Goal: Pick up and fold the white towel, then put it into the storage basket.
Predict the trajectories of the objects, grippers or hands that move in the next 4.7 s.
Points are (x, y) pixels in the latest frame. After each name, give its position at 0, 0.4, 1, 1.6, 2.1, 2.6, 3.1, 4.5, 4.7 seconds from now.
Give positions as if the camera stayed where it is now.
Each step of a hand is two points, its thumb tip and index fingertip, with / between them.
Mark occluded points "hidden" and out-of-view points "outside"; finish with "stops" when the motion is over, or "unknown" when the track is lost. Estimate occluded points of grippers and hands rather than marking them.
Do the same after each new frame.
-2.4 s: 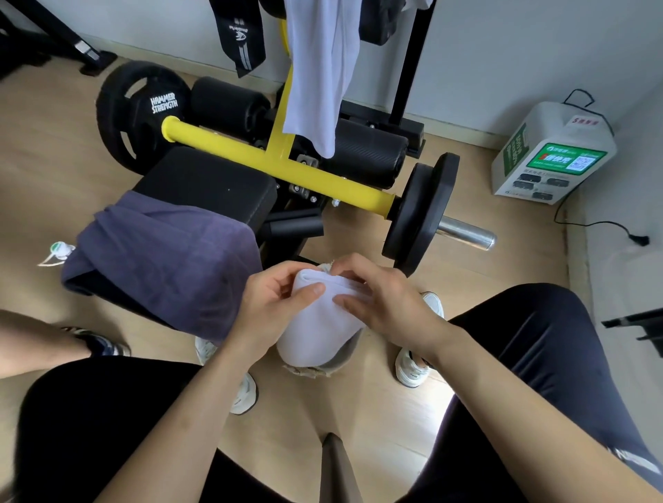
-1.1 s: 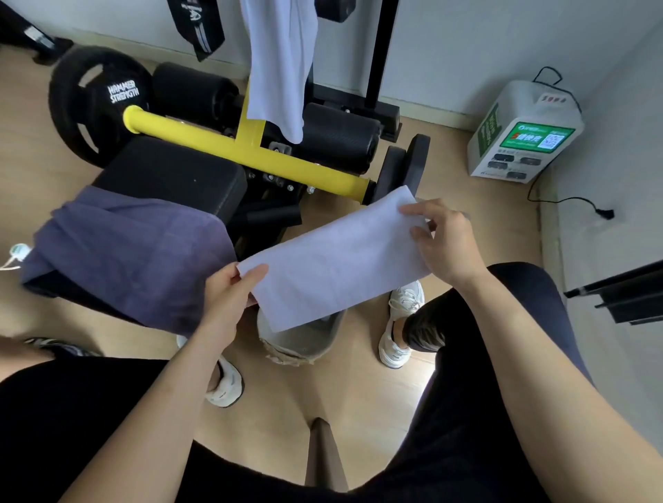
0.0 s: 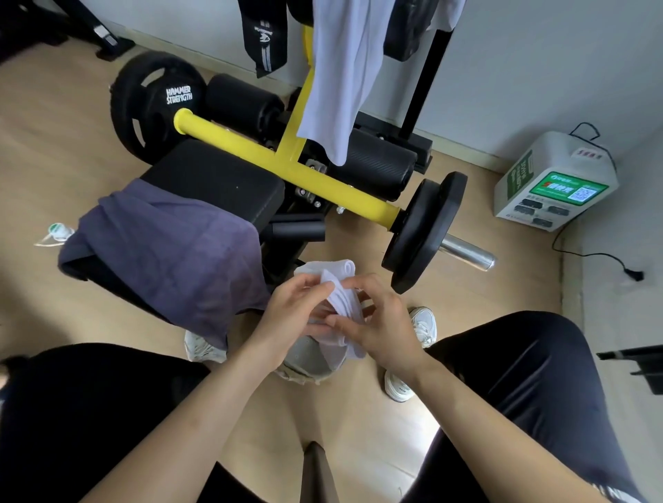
white towel: (338, 306) (345, 302) (356, 292) (343, 296) (349, 304) (340, 315) (319, 347) (298, 343) (298, 346)
left hand: (329, 287)/(332, 286) (294, 279)/(301, 278) (335, 300)/(320, 245) (334, 316)/(331, 266) (328, 303)/(335, 273) (331, 314)/(329, 278) (317, 333)/(299, 313) (272, 339)/(273, 334) (271, 340)/(273, 334)
right hand: (330, 317)/(339, 286) (370, 285)/(375, 268) (398, 282)/(407, 281) (356, 314)/(365, 260) (345, 316)/(357, 265) (351, 313)/(356, 277) (323, 360)/(313, 330) (309, 353)/(294, 328) (319, 362)/(294, 333)

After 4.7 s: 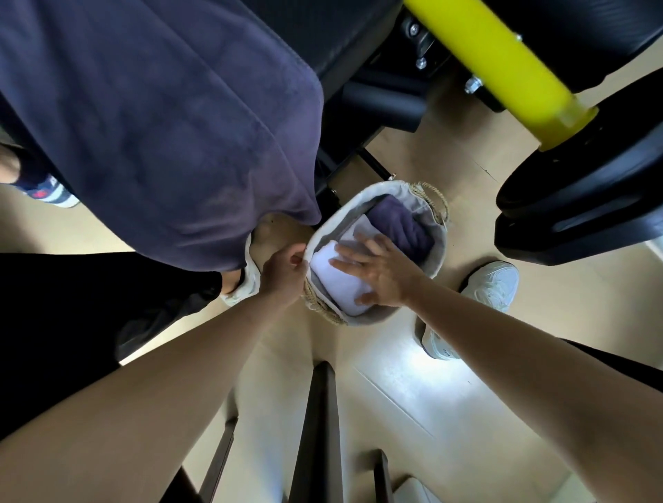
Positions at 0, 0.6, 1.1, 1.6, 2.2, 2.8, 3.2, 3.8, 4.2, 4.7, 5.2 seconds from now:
white towel: (338, 278) (342, 278) (353, 305) stops
white towel: hidden hidden hidden hidden hidden (479, 394) (457, 400) (417, 338) (430, 292) (476, 431) (467, 260)
left hand: (305, 262)/(309, 250) (301, 263)/(309, 253) (355, 251)/(353, 250) (309, 141)/(294, 100) (421, 96)/(446, 123) (475, 243)/(473, 240) (414, 279)/(439, 269) (319, 165)/(338, 149) (278, 123)/(293, 104) (456, 276)/(432, 258) (355, 182)/(357, 176)
right hand: (358, 303)/(336, 257) (365, 303)/(344, 258) (420, 231)/(414, 229) outside outside (544, 279)/(550, 328) (436, 286)/(409, 254) (440, 285)/(456, 288) (493, 265)/(491, 272) (461, 277)/(450, 270) (550, 224)/(535, 225)

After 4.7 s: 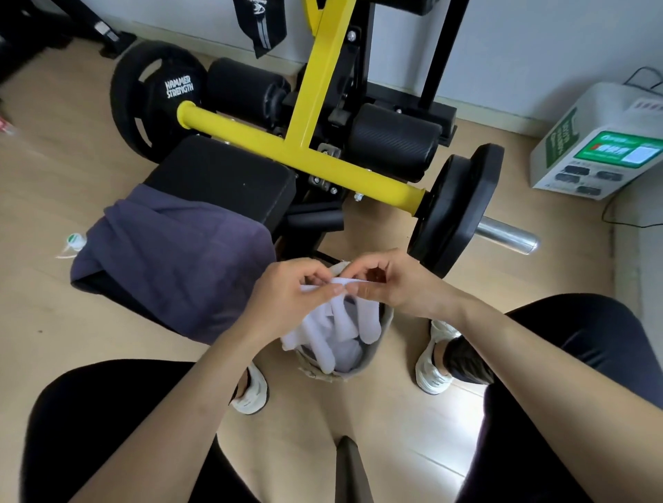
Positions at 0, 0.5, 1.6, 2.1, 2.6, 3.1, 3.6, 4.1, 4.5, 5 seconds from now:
white towel: (334, 316) (326, 271) (341, 271) (340, 296) (349, 308) (345, 308) (350, 295) (370, 267) (336, 271) (336, 317)
left hand: (341, 284)/(335, 284) (291, 263)/(292, 261) (288, 263)/(291, 262) (323, 264)/(331, 260) (335, 273)/(343, 267) (330, 276)/(336, 268) (348, 295)/(340, 278) (304, 285)/(309, 278) (251, 232)/(252, 233) (255, 289)/(258, 291)
right hand: (348, 286)/(344, 285) (383, 251)/(380, 254) (392, 235)/(391, 241) (366, 258)/(377, 244) (349, 267)/(347, 265) (349, 271)/(350, 272) (374, 257)/(375, 255) (433, 209)/(431, 212) (447, 216)/(447, 220) (426, 263)/(423, 267)

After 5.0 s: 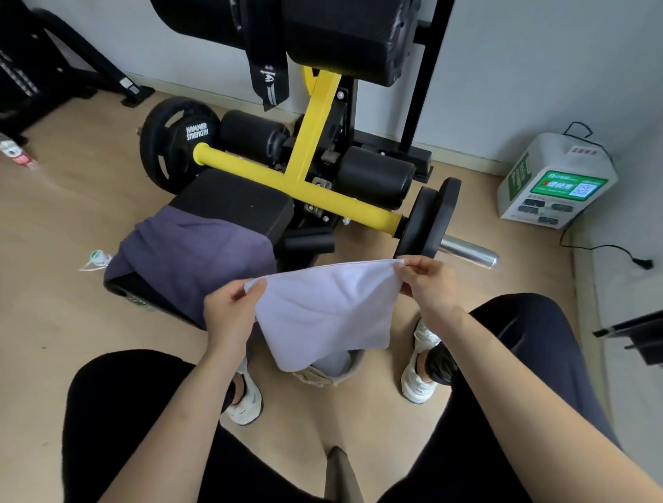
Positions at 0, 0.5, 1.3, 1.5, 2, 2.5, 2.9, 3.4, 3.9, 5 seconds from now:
white towel: (326, 309) (340, 306) (337, 310) (339, 317) (338, 317) (315, 326) (341, 328) (363, 285) (356, 290) (346, 305)
left hand: (262, 282)/(265, 283) (332, 290)/(331, 289) (319, 304)/(317, 277) (323, 324)/(315, 271) (316, 300)/(316, 295) (313, 290)/(321, 279) (330, 314)/(328, 297) (320, 329)/(316, 320) (293, 285)/(293, 281) (310, 283)/(321, 278)
right hand: (397, 265)/(395, 268) (354, 287)/(353, 287) (349, 302)/(350, 300) (355, 300)/(353, 298) (374, 291)/(370, 283) (341, 313)/(331, 300) (363, 304)/(333, 298) (414, 257)/(403, 236) (429, 264)/(420, 236) (354, 298)/(353, 277)

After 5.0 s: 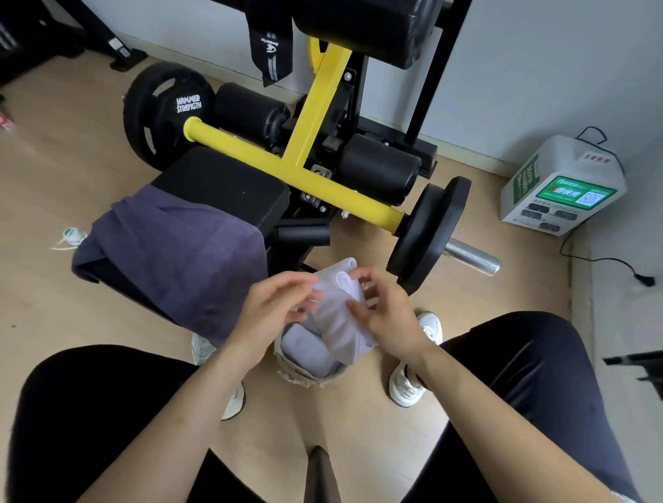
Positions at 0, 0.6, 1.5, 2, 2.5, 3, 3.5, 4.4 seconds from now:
white towel: (341, 311) (344, 299) (337, 306) (337, 307) (331, 312) (342, 313) (326, 365) (310, 347)
left hand: (303, 286)/(315, 280) (310, 284)/(316, 283) (327, 321)/(318, 269) (335, 334)/(311, 275) (334, 334)/(320, 273) (311, 304)/(318, 282) (310, 325)/(311, 331) (294, 357)/(285, 348)
right hand: (349, 303)/(350, 281) (381, 281)/(370, 266) (355, 319)/(360, 263) (355, 318)/(362, 265) (336, 327)/(336, 275) (340, 317)/(340, 282) (327, 371)/(313, 325) (330, 342)/(307, 319)

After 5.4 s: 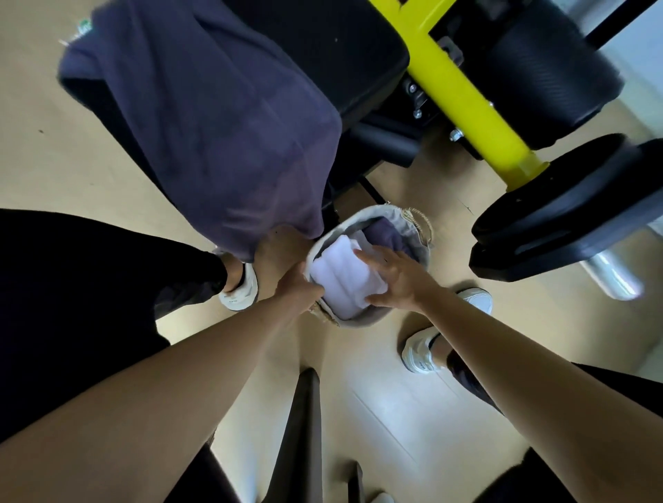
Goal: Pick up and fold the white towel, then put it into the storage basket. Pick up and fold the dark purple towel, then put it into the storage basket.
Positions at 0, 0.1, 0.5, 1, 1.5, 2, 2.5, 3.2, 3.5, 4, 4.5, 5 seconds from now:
dark purple towel: (218, 124) (218, 124) (218, 124) (215, 111) (226, 165) (329, 305) (363, 307) (381, 335) (392, 367) (414, 330) (453, 301) (425, 327)
left hand: (324, 290)/(318, 269) (328, 288)/(316, 265) (323, 281)/(330, 269) (228, 189)/(219, 147) (286, 260)/(292, 242) (370, 276)/(337, 277) (301, 174)/(294, 186) (387, 274)/(401, 272) (401, 308)/(403, 304) (366, 288)/(358, 297) (329, 274)/(323, 287) (385, 270)/(396, 258)
right hand: (366, 301)/(358, 250) (378, 290)/(371, 258) (367, 279)/(366, 261) (321, 134)/(340, 133) (398, 124)/(383, 129) (444, 291)/(438, 291) (473, 340)/(485, 340) (434, 301)/(450, 258) (418, 313)/(420, 315) (532, 266)/(527, 273) (619, 258)/(610, 252) (482, 282)/(512, 270)

